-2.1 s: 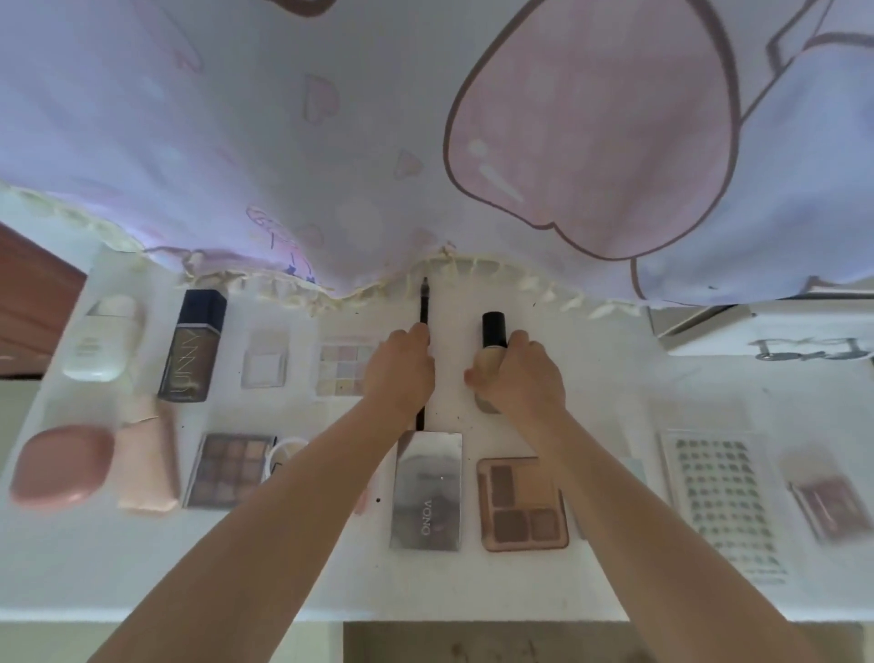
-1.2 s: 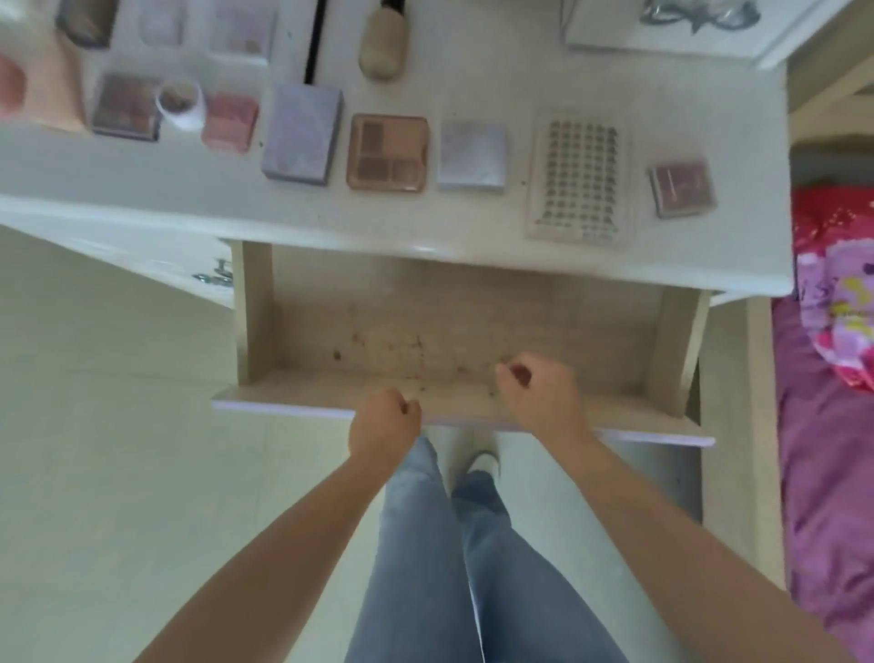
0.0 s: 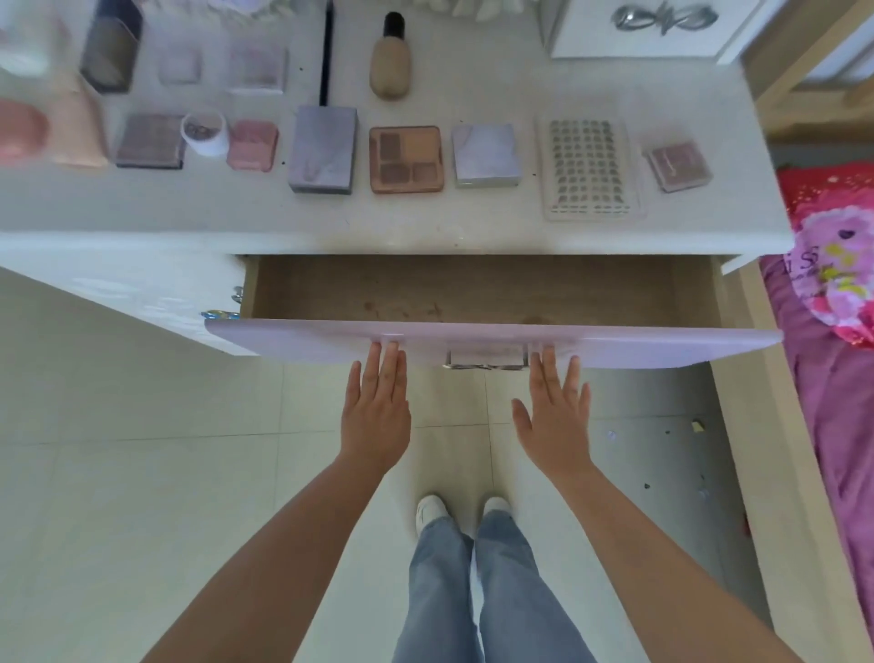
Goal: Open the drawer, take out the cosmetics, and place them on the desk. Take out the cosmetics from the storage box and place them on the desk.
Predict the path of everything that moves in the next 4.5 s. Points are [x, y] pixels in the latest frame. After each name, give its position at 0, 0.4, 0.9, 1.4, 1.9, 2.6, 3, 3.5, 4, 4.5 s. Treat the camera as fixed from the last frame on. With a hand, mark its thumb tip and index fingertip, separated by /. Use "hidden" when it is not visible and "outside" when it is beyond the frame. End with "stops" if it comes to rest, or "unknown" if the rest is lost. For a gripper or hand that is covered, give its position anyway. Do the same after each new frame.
wooden drawer with lilac front: [489, 314] [485, 278] [483, 280] [434, 469] hidden hidden hidden hidden hidden hidden
left hand: [392, 417]/[385, 368] [415, 329]/[395, 292] [401, 334]/[399, 283] outside unknown
right hand: [510, 405]/[525, 365] [512, 341]/[529, 310] [522, 364]/[527, 306] outside/[82, 625] unknown

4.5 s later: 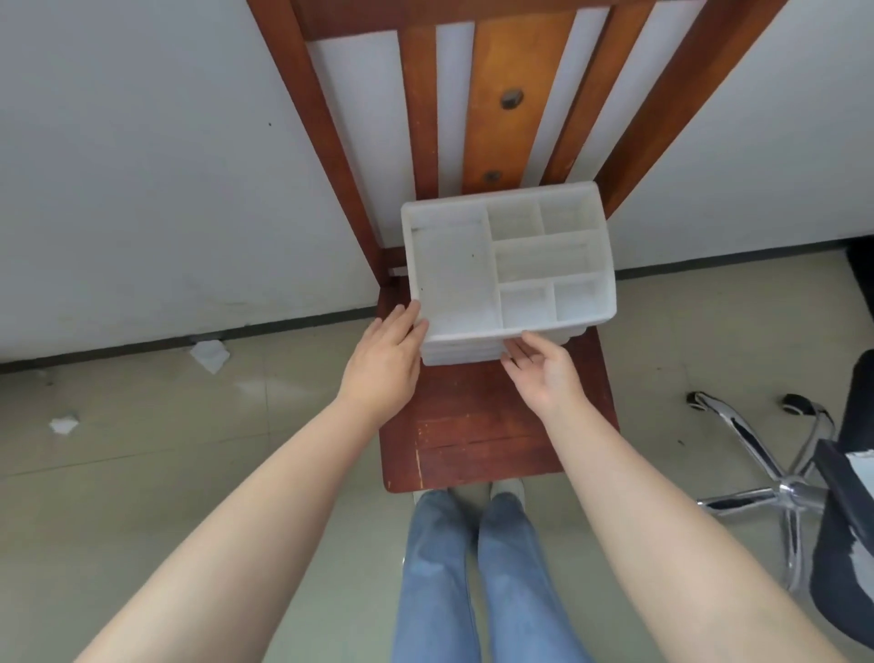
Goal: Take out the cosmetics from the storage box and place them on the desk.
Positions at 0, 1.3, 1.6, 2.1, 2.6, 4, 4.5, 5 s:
clear plastic organizer drawer: [494, 343] [513, 382] [517, 387] [517, 387] [517, 387] [519, 379] [498, 351] [528, 357]
bunch of silver and pink cosmetic tubes: hidden [516, 395] [521, 395] [535, 391] [507, 401] [405, 423] [374, 400] [517, 442]
bunch of gold, pink and navy cosmetic tubes: hidden [525, 354] [522, 353] [549, 355] [522, 349] [508, 403] [488, 371] [606, 476]
left hand: [405, 359]/[417, 332] [434, 450]/[443, 428] [490, 395]/[506, 367] [508, 386]/[533, 354] [464, 395]/[472, 373] [394, 454]/[379, 449] [371, 431]/[355, 427] [489, 465]/[473, 448]
right hand: [517, 336]/[524, 329] [561, 387]/[555, 389] [574, 364]/[549, 347] [599, 370]/[578, 361] [559, 372]/[527, 337] [541, 430]/[521, 396] [525, 387]/[502, 360] [588, 489]/[598, 487]

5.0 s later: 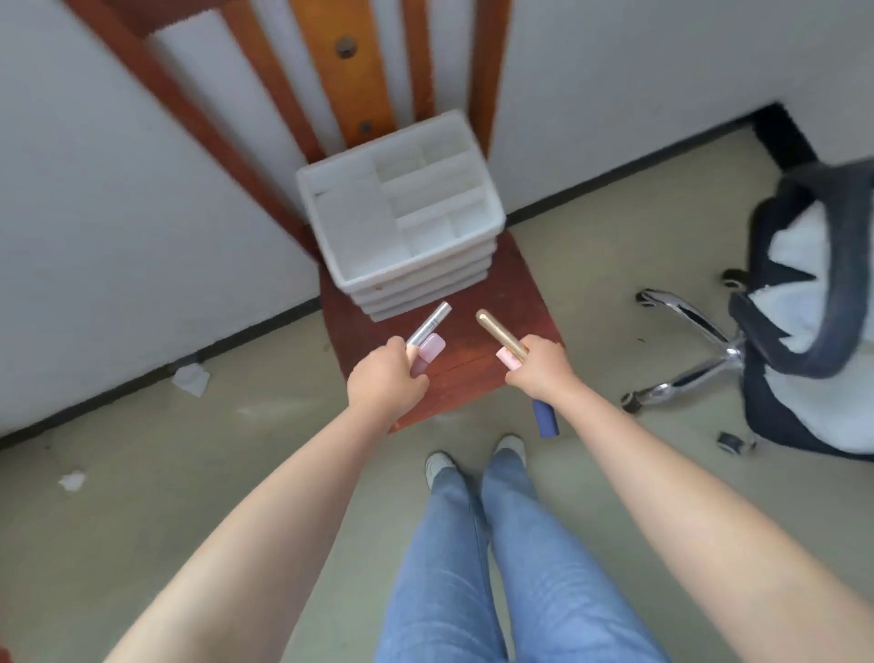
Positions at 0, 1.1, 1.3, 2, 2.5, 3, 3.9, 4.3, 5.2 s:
bunch of silver and pink cosmetic tubes: [425, 342] outside hidden hidden hidden hidden hidden hidden hidden
bunch of gold, pink and navy cosmetic tubes: [516, 355] outside hidden hidden hidden hidden hidden hidden hidden
left hand: [414, 372]/[400, 363] outside outside unknown
right hand: [508, 372]/[515, 367] outside outside unknown

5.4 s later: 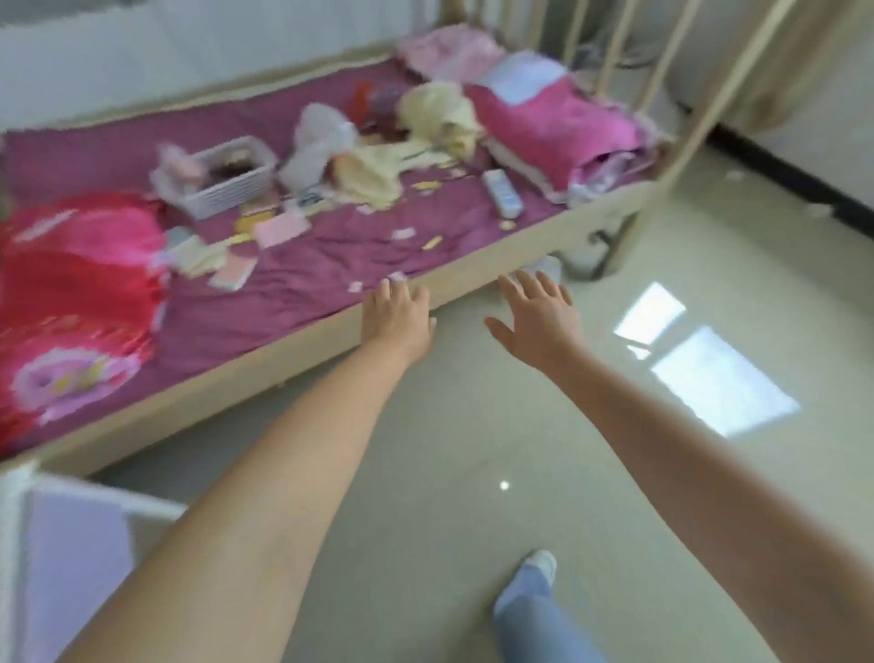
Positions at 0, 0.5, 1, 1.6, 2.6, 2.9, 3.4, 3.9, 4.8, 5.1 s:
left hand: [429, 314]/[412, 293] [869, 243]/[868, 214] outside outside outside outside outside outside outside outside
right hand: [488, 316]/[502, 268] outside outside outside outside outside outside outside outside outside

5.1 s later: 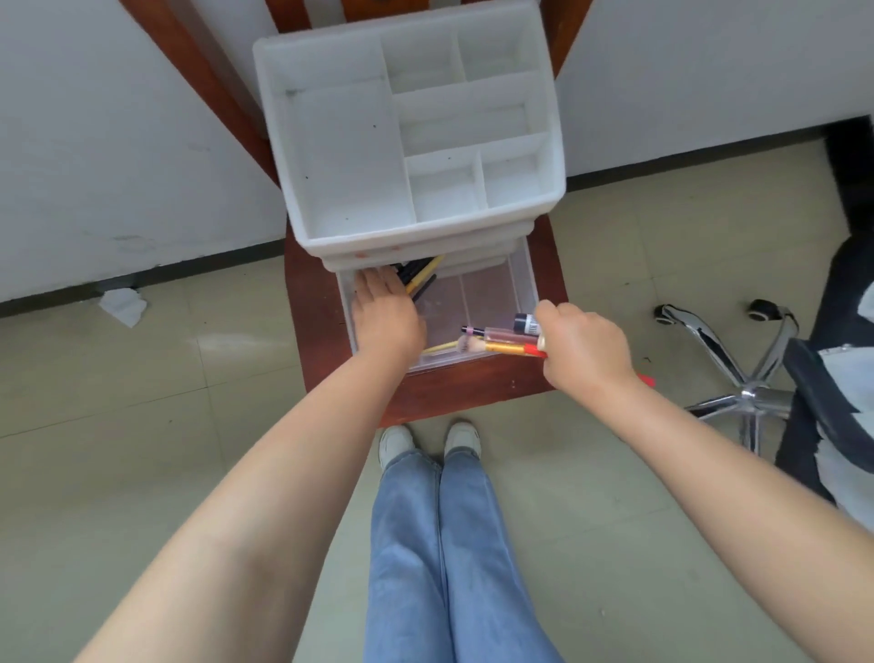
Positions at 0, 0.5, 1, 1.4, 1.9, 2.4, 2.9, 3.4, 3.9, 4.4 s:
clear plastic organizer drawer: [444, 312] [444, 312] [444, 312] [444, 312] [444, 312] [439, 281] [430, 275] [430, 275] hidden hidden
bunch of red-handled brush and cosmetic tubes: [522, 339] [548, 329] [549, 333] [532, 334] [477, 402] [423, 341] [422, 316] [587, 483] outside outside
bunch of yellow brushes and black pencils: [415, 278] [467, 301] [467, 300] [460, 296] [412, 326] [269, 377] [277, 382] [555, 437] outside hidden
left hand: [419, 315]/[376, 261] [448, 342]/[446, 277] [456, 335]/[440, 287] [421, 311]/[431, 288] [386, 345]/[377, 328] [278, 403]/[271, 406] [284, 408]/[278, 411] [508, 447]/[492, 430] outside outside
right hand: [560, 344]/[545, 319] [579, 353]/[580, 325] [568, 363]/[577, 336] [556, 365]/[562, 336] [507, 418]/[502, 392] [459, 358]/[438, 283] [458, 337]/[445, 292] [599, 548]/[621, 516] outside unknown

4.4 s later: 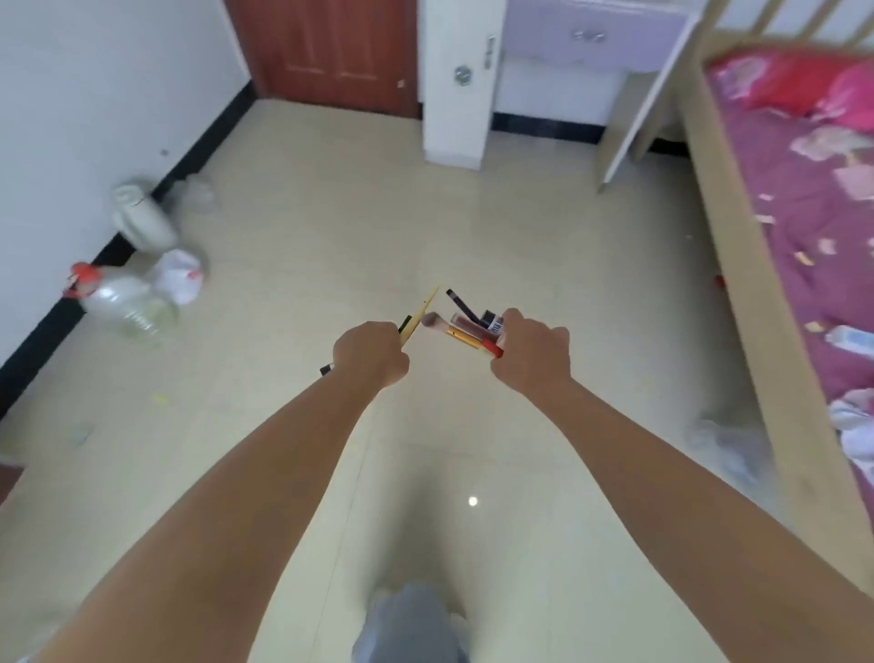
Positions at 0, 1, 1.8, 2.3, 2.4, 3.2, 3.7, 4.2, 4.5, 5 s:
bunch of red-handled brush and cosmetic tubes: [474, 329] outside outside outside outside outside stops
bunch of yellow brushes and black pencils: [406, 329] outside outside outside outside outside outside stops
left hand: [383, 355]/[386, 356] outside outside outside outside outside outside outside outside outside
right hand: [509, 348]/[506, 324] outside outside outside outside outside outside outside outside outside

